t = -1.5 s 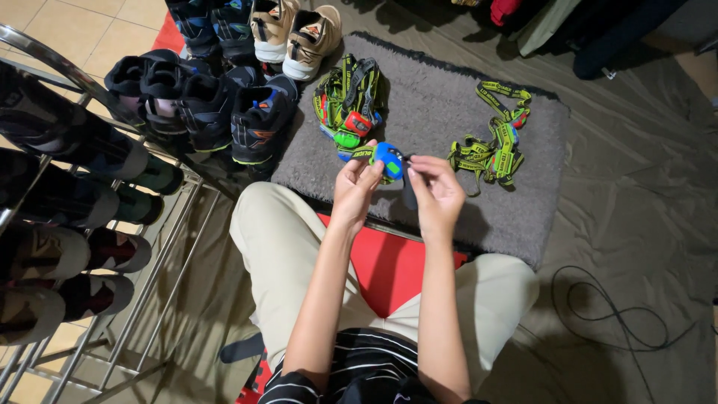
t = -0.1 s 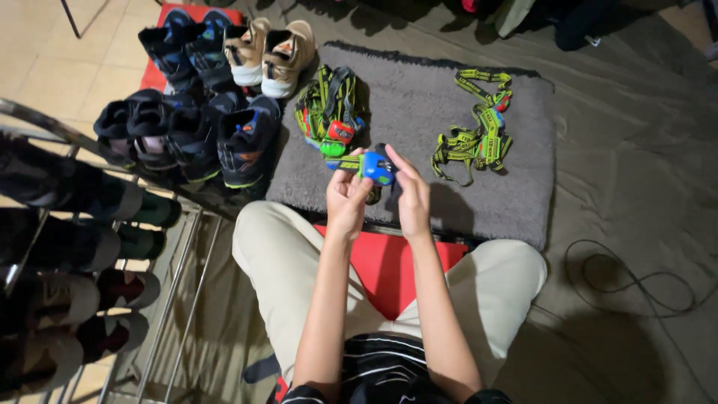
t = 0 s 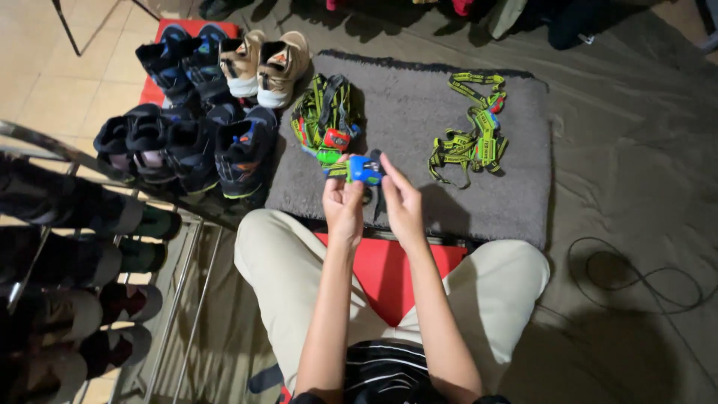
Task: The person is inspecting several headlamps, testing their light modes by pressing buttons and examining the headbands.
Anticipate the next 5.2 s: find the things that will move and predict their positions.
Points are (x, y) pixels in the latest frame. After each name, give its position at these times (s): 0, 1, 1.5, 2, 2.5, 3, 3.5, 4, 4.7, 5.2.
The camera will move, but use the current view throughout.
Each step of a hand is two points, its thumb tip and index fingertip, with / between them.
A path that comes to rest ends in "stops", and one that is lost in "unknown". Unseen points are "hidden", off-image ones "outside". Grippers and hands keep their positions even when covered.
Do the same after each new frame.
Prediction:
blue headlamp with yellow-green strap: (365, 169) (338, 193) (313, 197) (307, 151) (309, 144) (312, 143) (301, 141) (299, 159) stops
small black cloth: (378, 180) (361, 202) (397, 158) hidden hidden hidden (411, 162) (429, 188) (470, 177) (473, 176)
left hand: (362, 180)/(346, 160) (334, 174)/(340, 163) (310, 181)/(304, 174) (299, 134)/(295, 136) (306, 123)/(298, 134) (305, 123)/(300, 135) (313, 128)/(287, 129) (312, 162)/(288, 149) (327, 189)/(296, 162) (385, 194)/(382, 165)
right hand: (385, 179)/(382, 155) (352, 209)/(351, 201) (383, 126)/(384, 120) (348, 62)/(352, 57) (336, 76)/(340, 75) (354, 93)/(357, 93) (401, 146)/(401, 147) (422, 173)/(420, 173) (466, 175)/(473, 169) (474, 157)/(490, 147)

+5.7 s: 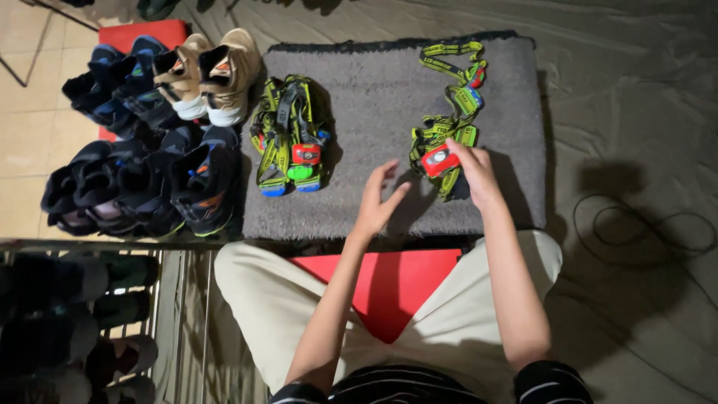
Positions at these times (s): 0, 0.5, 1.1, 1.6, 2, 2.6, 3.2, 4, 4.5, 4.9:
red headlamp with yellow-green strap: (440, 160) (329, 178) (251, 231) (261, 225) (313, 220) (305, 213) (327, 230) (329, 220) (305, 220) (313, 227)
small black cloth: (459, 187) (404, 214) (384, 215) (389, 242) (397, 228) (315, 228) (328, 216) (337, 214) (315, 231) (316, 227)
left hand: (410, 185)/(399, 162) (320, 188)/(319, 173) (233, 243)/(248, 232) (258, 237)/(250, 238) (327, 231)/(298, 207) (317, 223)/(290, 202) (333, 240)/(313, 209) (334, 228)/(316, 215) (303, 222)/(291, 210) (327, 230)/(311, 213)
right hand: (444, 140)/(442, 155) (378, 193)/(380, 193) (379, 213)/(376, 199) (379, 218)/(385, 197) (394, 218)/(395, 194) (323, 234)/(310, 219) (338, 229)/(324, 206) (344, 221)/(339, 209) (334, 235)/(315, 237) (331, 235)/(312, 234)

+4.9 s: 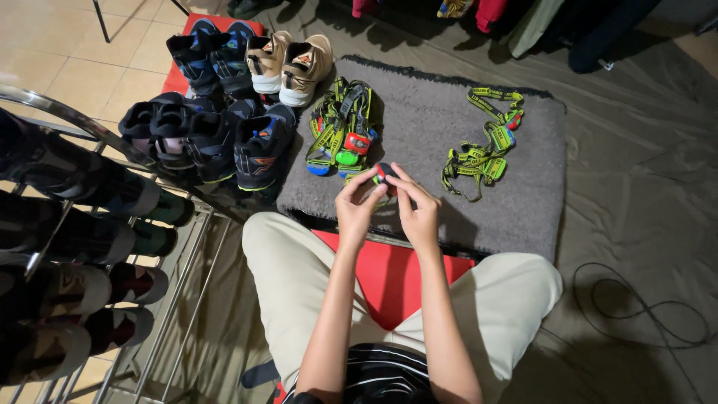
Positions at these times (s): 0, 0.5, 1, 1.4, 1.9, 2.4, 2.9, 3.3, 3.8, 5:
red headlamp with yellow-green strap: (380, 177) (392, 184) (383, 173) (391, 177) (391, 175) (379, 184) (371, 188) (381, 192) (382, 184) (389, 179)
small black cloth: (388, 173) (405, 181) (405, 195) (408, 196) (406, 191) (404, 187) (378, 187) (389, 181) (387, 164) (390, 209)
left hand: (387, 186)/(377, 170) (392, 195)/(378, 168) (373, 178)/(363, 169) (382, 176)/(372, 167) (381, 177)/(372, 163) (374, 179)/(365, 163) (367, 180)/(359, 171) (380, 190)/(374, 179) (383, 184)/(374, 172) (381, 189)/(372, 173)
right hand: (398, 184)/(384, 177) (411, 181)/(400, 168) (416, 182)/(405, 175) (395, 186)/(398, 165) (406, 179)/(401, 171) (416, 184)/(414, 168) (383, 210)/(370, 202) (394, 206)/(381, 198) (393, 186)/(382, 170) (392, 197)/(385, 191)

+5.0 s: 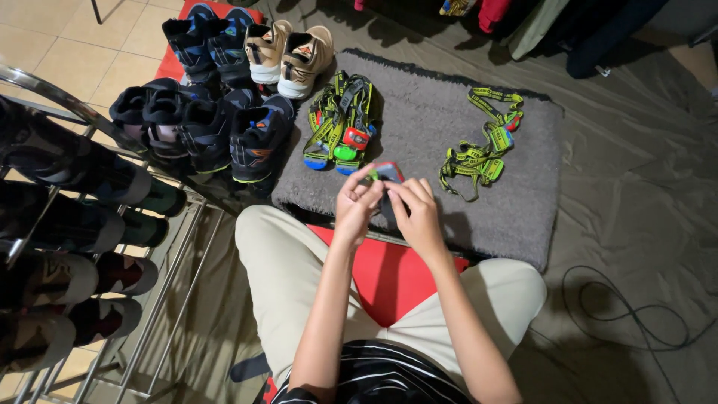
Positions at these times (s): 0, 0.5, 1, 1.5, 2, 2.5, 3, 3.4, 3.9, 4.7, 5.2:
red headlamp with yellow-green strap: (387, 174) (380, 173) (396, 180) (387, 180) (387, 183) (385, 185) (379, 185) (375, 183) (388, 183) (386, 188) (381, 175)
small black cloth: (388, 204) (414, 207) (423, 197) (414, 199) (408, 200) (404, 202) (393, 202) (394, 202) (405, 202) (404, 184) (381, 220)
left hand: (379, 184)/(370, 168) (363, 176)/(360, 164) (381, 181)/(377, 170) (383, 179)/(371, 167) (385, 180)/(375, 170) (376, 181)/(367, 171) (373, 180)/(361, 169) (366, 176)/(358, 162) (359, 179)/(364, 157) (365, 175)/(374, 160) (356, 172)/(362, 157)
right hand: (391, 192)/(383, 186) (427, 190)/(416, 194) (408, 185)/(406, 178) (389, 196)/(395, 179) (389, 192)/(394, 174) (384, 193)/(388, 175) (375, 192)/(382, 176) (372, 192)/(380, 173) (408, 176)/(403, 173) (408, 179)/(412, 171) (378, 199)/(369, 195)

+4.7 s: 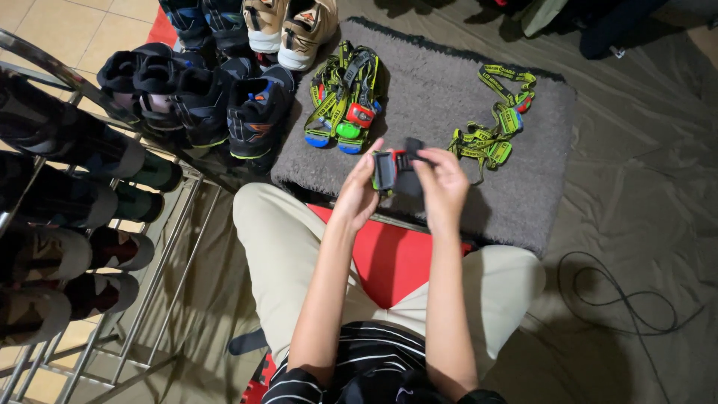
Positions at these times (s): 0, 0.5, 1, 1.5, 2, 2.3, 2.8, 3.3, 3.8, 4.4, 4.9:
red headlamp with yellow-green strap: (393, 169) (388, 156) (394, 158) (398, 155) (397, 150) (401, 155) (389, 148) (395, 161) (385, 156) (383, 159) (394, 162)
small black cloth: (412, 166) (388, 203) (412, 188) (407, 177) (408, 177) (435, 175) (409, 201) (417, 168) (396, 194) (391, 194) (414, 176)
left hand: (371, 155)/(381, 140) (363, 152)/(368, 136) (365, 153)/(374, 137) (384, 163)/(384, 144) (380, 161)/(378, 143) (374, 151)/(381, 135) (359, 149)/(367, 132) (363, 148)/(383, 134) (354, 149)/(371, 131) (351, 147)/(370, 133) (366, 149)/(381, 137)
right hand: (417, 161)/(422, 153) (385, 181)/(375, 176) (408, 171)/(395, 178) (391, 170)/(393, 160) (392, 171)/(400, 169) (424, 166)/(420, 161) (409, 175)/(398, 175) (413, 163)/(413, 149) (396, 177)/(393, 171) (390, 170)/(388, 164) (408, 159)/(408, 150)

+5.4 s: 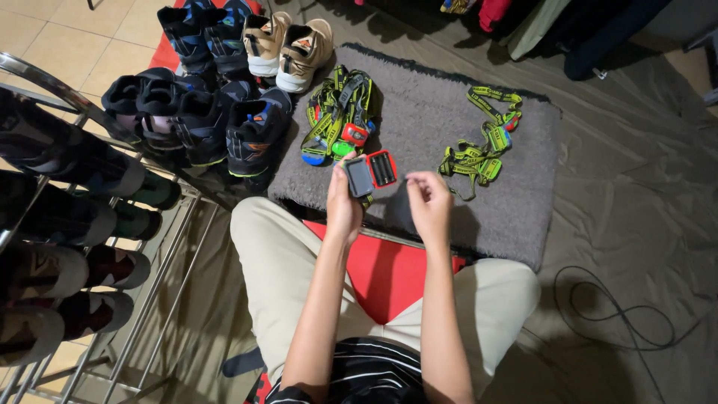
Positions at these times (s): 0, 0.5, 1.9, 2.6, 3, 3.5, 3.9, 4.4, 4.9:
red headlamp with yellow-green strap: (374, 172) (386, 180) (382, 187) (381, 176) (388, 176) (384, 175) (382, 173) (402, 189) (375, 174)
small black cloth: (403, 204) (411, 186) (399, 203) (401, 203) (411, 194) (411, 190) (401, 186) (413, 172) (388, 185)
left hand: (337, 167)/(354, 153) (353, 168)/(367, 156) (367, 173)/(378, 159) (363, 169)/(361, 166) (372, 171)/(369, 171) (369, 168)/(371, 161) (377, 173)/(374, 160) (395, 183)/(395, 161) (364, 174)/(356, 159)
right hand: (411, 184)/(406, 178) (413, 174)/(414, 166) (399, 176)/(393, 170) (397, 186)/(389, 166) (384, 191)/(395, 164) (388, 195)/(401, 160) (388, 181)/(390, 172) (413, 169)/(407, 161) (396, 175)/(378, 177)

